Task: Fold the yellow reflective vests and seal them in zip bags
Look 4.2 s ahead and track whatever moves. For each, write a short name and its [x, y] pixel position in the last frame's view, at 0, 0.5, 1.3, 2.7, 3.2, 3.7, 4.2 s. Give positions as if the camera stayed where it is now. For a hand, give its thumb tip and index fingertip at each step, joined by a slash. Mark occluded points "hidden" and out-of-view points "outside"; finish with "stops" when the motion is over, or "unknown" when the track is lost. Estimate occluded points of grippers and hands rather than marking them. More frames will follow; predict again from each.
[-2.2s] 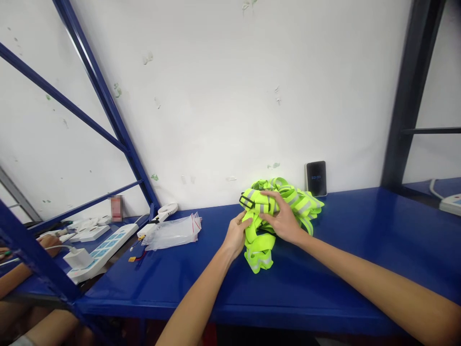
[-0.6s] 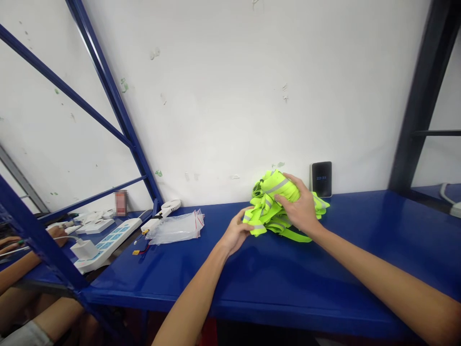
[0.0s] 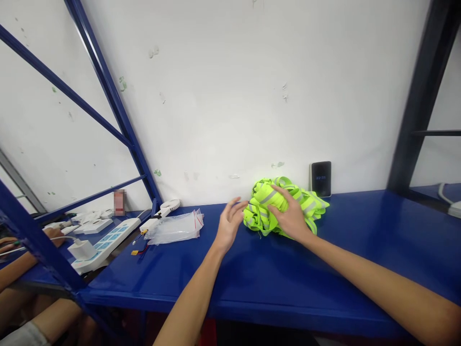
yellow reflective vest: [265, 205] [264, 206] [261, 205] [267, 204] [276, 196] [251, 218] [253, 244]
left hand: [245, 213]/[241, 199] [241, 224]/[246, 225] [239, 216]/[239, 202] [233, 215]/[228, 230] [248, 225]/[246, 229] [235, 210]/[227, 219] [246, 226]/[247, 224]
right hand: [271, 204]/[271, 185] [271, 202]/[272, 184] [273, 207]/[268, 188] [276, 199]/[272, 179] [282, 188]/[289, 170] [266, 219]/[254, 204] [263, 263]/[246, 246]

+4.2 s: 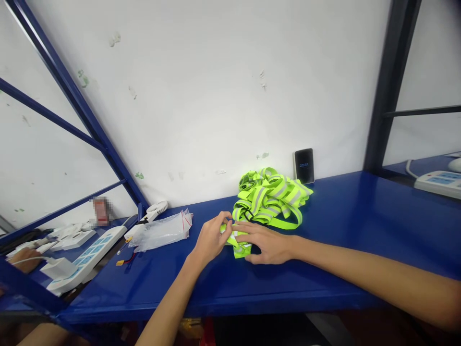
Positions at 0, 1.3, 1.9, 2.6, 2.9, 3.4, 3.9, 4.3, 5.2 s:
yellow reflective vest: [238, 240] [234, 241] [235, 232] [238, 236] [236, 238] [235, 234] [234, 231] [245, 217] [247, 215]
clear zip bag: [164, 231] [164, 231] [164, 231] [164, 231] [164, 231] [164, 231] [164, 223] [201, 212] [206, 217]
left hand: [230, 223]/[232, 221] [232, 215]/[234, 220] [232, 215]/[234, 218] [230, 211]/[237, 216] [224, 205]/[239, 209] [189, 211]/[189, 206] [169, 218]/[172, 211] [219, 219]/[224, 203] [219, 212]/[224, 200]
right hand: [249, 258]/[232, 243] [251, 252]/[220, 240] [234, 226]/[232, 225] [246, 247]/[227, 226] [248, 246]/[227, 236] [243, 243]/[228, 230] [238, 238]/[229, 224] [242, 213]/[240, 204] [247, 212]/[243, 203]

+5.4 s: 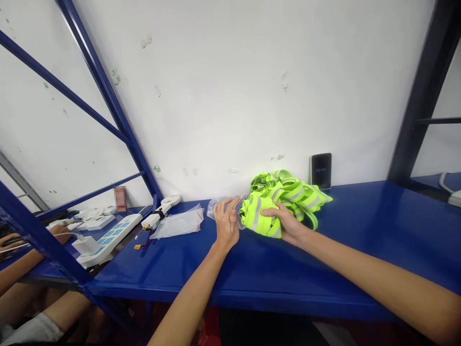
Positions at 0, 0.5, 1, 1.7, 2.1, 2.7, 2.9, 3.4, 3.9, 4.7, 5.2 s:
yellow reflective vest: [260, 216] [262, 218] [261, 218] [265, 225] [258, 220] [248, 223] [248, 223] [251, 222] [229, 226] [230, 239] [230, 239]
clear zip bag: [225, 211] [232, 209] [238, 210] [240, 211] [238, 211] [238, 220] [238, 221] [250, 222] [245, 231] [245, 237] [245, 237]
left hand: [233, 210]/[240, 199] [246, 215]/[247, 200] [249, 216]/[250, 200] [257, 224]/[262, 205] [248, 221]/[252, 204] [243, 217]/[248, 205] [244, 218]/[250, 208] [247, 217]/[251, 204] [256, 218]/[259, 212] [250, 213]/[248, 220] [253, 213]/[250, 215]
right hand: [261, 213]/[257, 204] [257, 216]/[258, 204] [259, 216]/[259, 199] [259, 217]/[254, 206] [258, 214]/[259, 201] [250, 223]/[246, 232] [250, 226]/[243, 222] [257, 214]/[253, 213] [256, 234]/[252, 237] [257, 219]/[258, 220] [256, 221]/[257, 222]

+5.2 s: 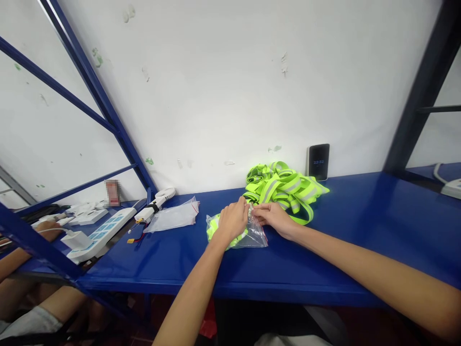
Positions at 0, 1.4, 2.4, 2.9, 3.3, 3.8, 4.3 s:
yellow reflective vest: [225, 232] [222, 229] [232, 228] [228, 229] [226, 228] [181, 162] [175, 195]
clear zip bag: [238, 231] [236, 227] [237, 228] [232, 229] [227, 226] [181, 160] [176, 195]
pile of yellow reflective vests: [285, 189] [285, 189] [285, 189] [285, 189] [285, 189] [285, 189] [276, 194]
left hand: [249, 205]/[246, 207] [248, 203]/[249, 205] [250, 201]/[251, 204] [243, 197]/[245, 195] [201, 194]/[204, 197] [181, 198]/[185, 195] [197, 200]/[199, 198]
right hand: [252, 213]/[252, 214] [250, 213]/[254, 221] [254, 206]/[254, 214] [254, 208]/[258, 215] [250, 205]/[254, 212] [210, 143]/[209, 152] [254, 182]/[253, 169]

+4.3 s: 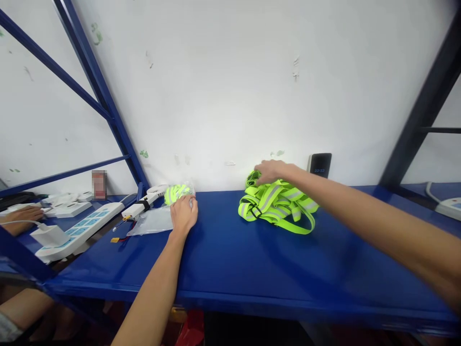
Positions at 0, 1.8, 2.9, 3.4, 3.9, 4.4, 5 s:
yellow reflective vest: hidden [237, 190] [239, 200] [292, 228] [334, 294] [258, 255] [264, 262]
pile of yellow reflective vests: [278, 200] [285, 180] [301, 185] stops
clear zip bag: [169, 215] [189, 216] stops
left hand: [193, 199]/[196, 198] [247, 204]/[237, 184] [233, 122]/[229, 126] [271, 92]/[275, 106] outside [245, 183]/[244, 172] [237, 183]/[237, 184]
right hand: [256, 185]/[256, 172] [282, 114]/[281, 103] [269, 188]/[248, 192] [248, 230]/[243, 244] [257, 188]/[250, 193] [268, 168]/[262, 165] [262, 186]/[258, 181]

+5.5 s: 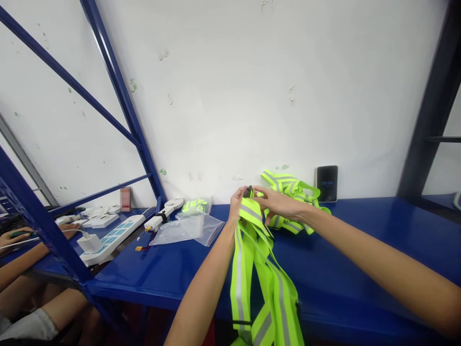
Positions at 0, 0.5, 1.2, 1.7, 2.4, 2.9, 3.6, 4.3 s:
yellow reflective vest: [259, 269] [251, 246] [259, 265] [261, 270] [258, 271] [261, 275] [255, 259] [259, 256]
left hand: [248, 184]/[255, 192] [226, 177]/[249, 183] [251, 207]/[259, 206] [256, 217]/[253, 210] [254, 217]/[251, 210] [254, 212]/[254, 205] [251, 206]/[247, 198] [258, 214]/[254, 204]
right hand: [249, 199]/[244, 188] [255, 171]/[260, 179] [266, 208]/[265, 198] [272, 218]/[265, 208] [263, 215]/[264, 208] [267, 216]/[266, 198] [266, 212]/[262, 196] unknown

